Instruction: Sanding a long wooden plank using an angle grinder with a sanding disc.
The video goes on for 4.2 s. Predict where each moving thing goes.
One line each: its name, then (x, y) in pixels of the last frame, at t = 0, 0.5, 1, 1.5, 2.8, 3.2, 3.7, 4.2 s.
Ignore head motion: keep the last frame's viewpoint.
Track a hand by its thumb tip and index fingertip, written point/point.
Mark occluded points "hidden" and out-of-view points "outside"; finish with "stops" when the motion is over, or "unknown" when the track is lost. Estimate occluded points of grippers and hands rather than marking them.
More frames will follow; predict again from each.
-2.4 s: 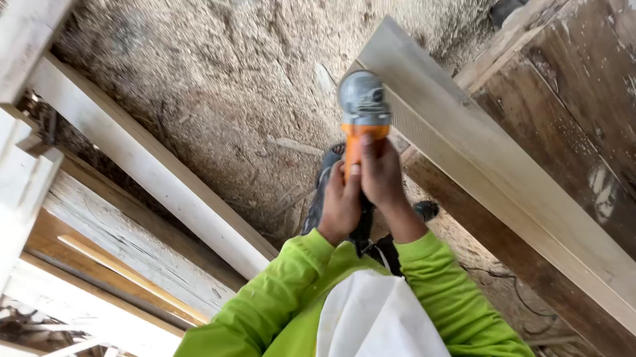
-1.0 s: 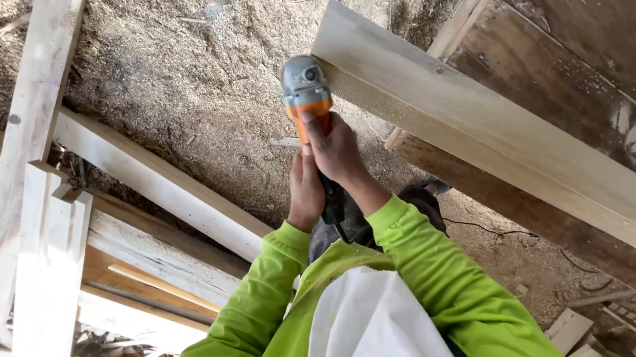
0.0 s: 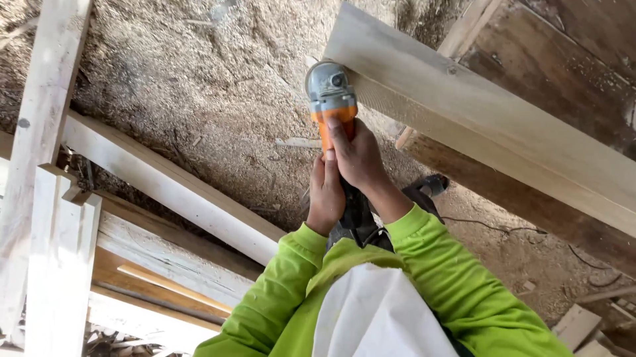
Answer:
orange and gray angle grinder: (336, 125) (344, 126) (428, 171) (558, 239) (359, 100) (510, 189) outside outside
left hand: (329, 154)/(340, 155) (337, 155)/(350, 159) (420, 196)/(423, 196) (550, 259)/(530, 253) (357, 134)/(371, 135) (497, 213)/(494, 208) outside outside/(621, 264)
right hand: (332, 122)/(335, 130) (340, 125)/(343, 131) (435, 172)/(425, 172) (578, 242)/(546, 231) (355, 99)/(358, 111) (523, 191)/(505, 186) outside outside

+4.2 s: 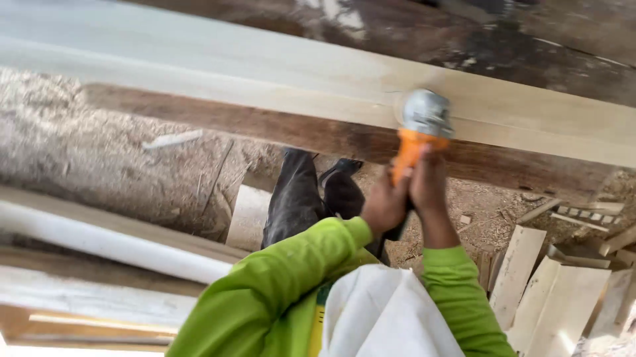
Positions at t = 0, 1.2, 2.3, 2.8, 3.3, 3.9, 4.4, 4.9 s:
orange and gray angle grinder: (417, 151) (556, 167) (405, 119) (590, 152) outside (399, 106) (586, 138) outside
left hand: (408, 177)/(399, 166) (552, 187)/(522, 182) (405, 140)/(394, 141) (582, 174)/(561, 173) outside/(605, 178) (397, 134)/(405, 125) (572, 162)/(573, 159) outside
right hand: (430, 146)/(405, 146) (583, 167)/(543, 163) (410, 111)/(398, 125) (606, 153)/(574, 157) outside/(626, 158) (403, 107)/(391, 119) (608, 142)/(582, 141) outside

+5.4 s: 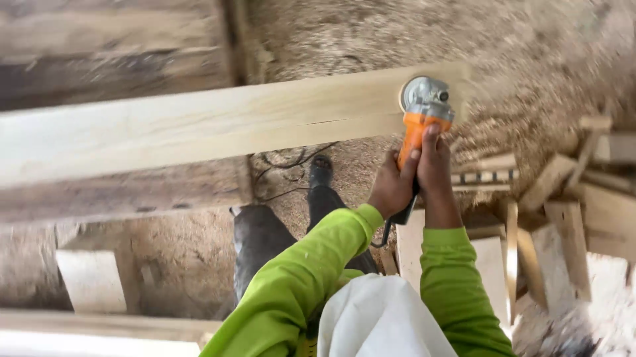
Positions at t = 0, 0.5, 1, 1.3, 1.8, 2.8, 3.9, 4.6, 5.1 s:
orange and gray angle grinder: (421, 131) (143, 159) (4, 196) (207, 176) (451, 143) outside (352, 157) (396, 159) (439, 157)
left hand: (415, 152)/(405, 155) (162, 181)/(180, 182) (16, 222)/(59, 204) (208, 203)/(224, 193) (446, 165)/(430, 165) (42, 205)/(54, 198) (347, 181)/(354, 177) (384, 184)/(391, 180) (434, 179)/(431, 175)
right hand: (437, 127)/(414, 133) (110, 166)/(138, 172) outside/(28, 208) (189, 178)/(205, 177) (469, 140)/(443, 147) outside (353, 159)/(349, 155) (410, 161)/(398, 158) (444, 159)/(431, 162)

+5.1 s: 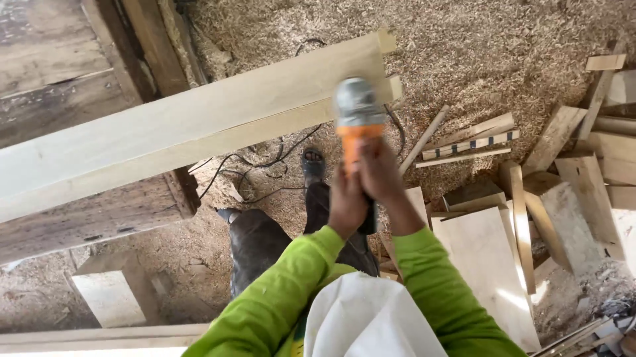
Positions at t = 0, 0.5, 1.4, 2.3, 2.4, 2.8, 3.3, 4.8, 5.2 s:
orange and gray angle grinder: (362, 141) (404, 118) (101, 223) (400, 139) (377, 147) (184, 194) (362, 148) (144, 218) (256, 185)
left hand: (355, 166)/(359, 161) (393, 143)/(386, 146) (113, 246)/(135, 221) (395, 163)/(389, 161) (375, 172)/(370, 165) (199, 221)/(218, 205) (363, 172)/(359, 166) (159, 240)/(181, 226) (258, 211)/(268, 201)
right hand: (362, 143)/(359, 146) (414, 119)/(398, 125) (71, 244)/(107, 233) (413, 131)/(396, 140) (388, 144)/(374, 146) (171, 209)/(192, 205) (362, 148)/(357, 147) (116, 237)/(144, 219) (245, 190)/(255, 184)

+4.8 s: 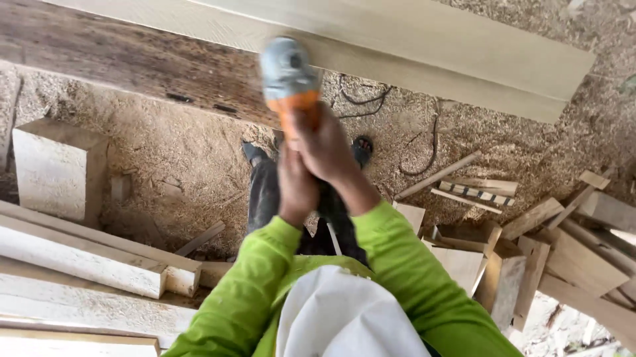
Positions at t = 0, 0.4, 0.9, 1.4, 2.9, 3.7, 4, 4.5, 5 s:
orange and gray angle grinder: (297, 111) (435, 138) (560, 167) (445, 141) (454, 152) (460, 153) (366, 117) (544, 162) (564, 171)
left hand: (291, 143)/(307, 139) (425, 165)/(418, 160) (555, 186)/(529, 179) (438, 169)/(423, 162) (443, 177)/(434, 171) (441, 187)/(437, 171) (350, 150)/(361, 133) (528, 181)/(507, 176) (550, 190)/(527, 184)
right hand: (293, 115)/(296, 112) (441, 139)/(425, 137) (577, 170)/(541, 168) (460, 144)/(434, 145) (463, 154)/(445, 148) (469, 157)/(451, 153) (378, 124)/(365, 124) (562, 161)/(531, 171) (587, 174)/(554, 167)

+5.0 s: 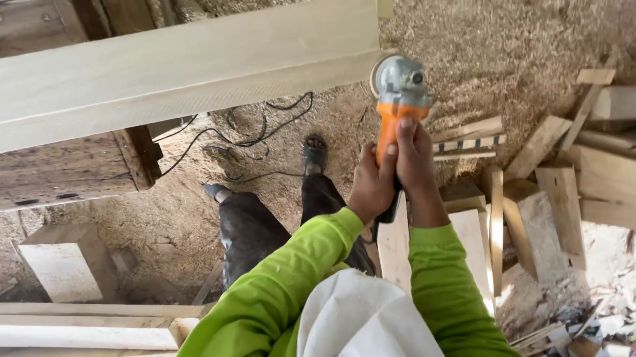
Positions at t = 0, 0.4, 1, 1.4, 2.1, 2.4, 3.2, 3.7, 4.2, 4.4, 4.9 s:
orange and gray angle grinder: (399, 120) (413, 118) (406, 117) (393, 114) (262, 138) (166, 160) outside outside outside (73, 167) (273, 136)
left hand: (390, 146)/(382, 144) (406, 150)/(391, 144) (405, 147)/(393, 147) (386, 149)/(376, 146) (260, 173)/(266, 164) (162, 194)/(184, 180) outside outside (10, 214)/(62, 200) (82, 202)/(122, 194) (269, 164)/(277, 161)
right hand: (408, 118)/(389, 118) (428, 123)/(407, 122) (420, 117)/(403, 123) (405, 116)/(389, 123) (261, 140)/(267, 145) (157, 162)/(179, 164) outside outside outside/(21, 188) (40, 179)/(91, 177) (267, 135)/(276, 141)

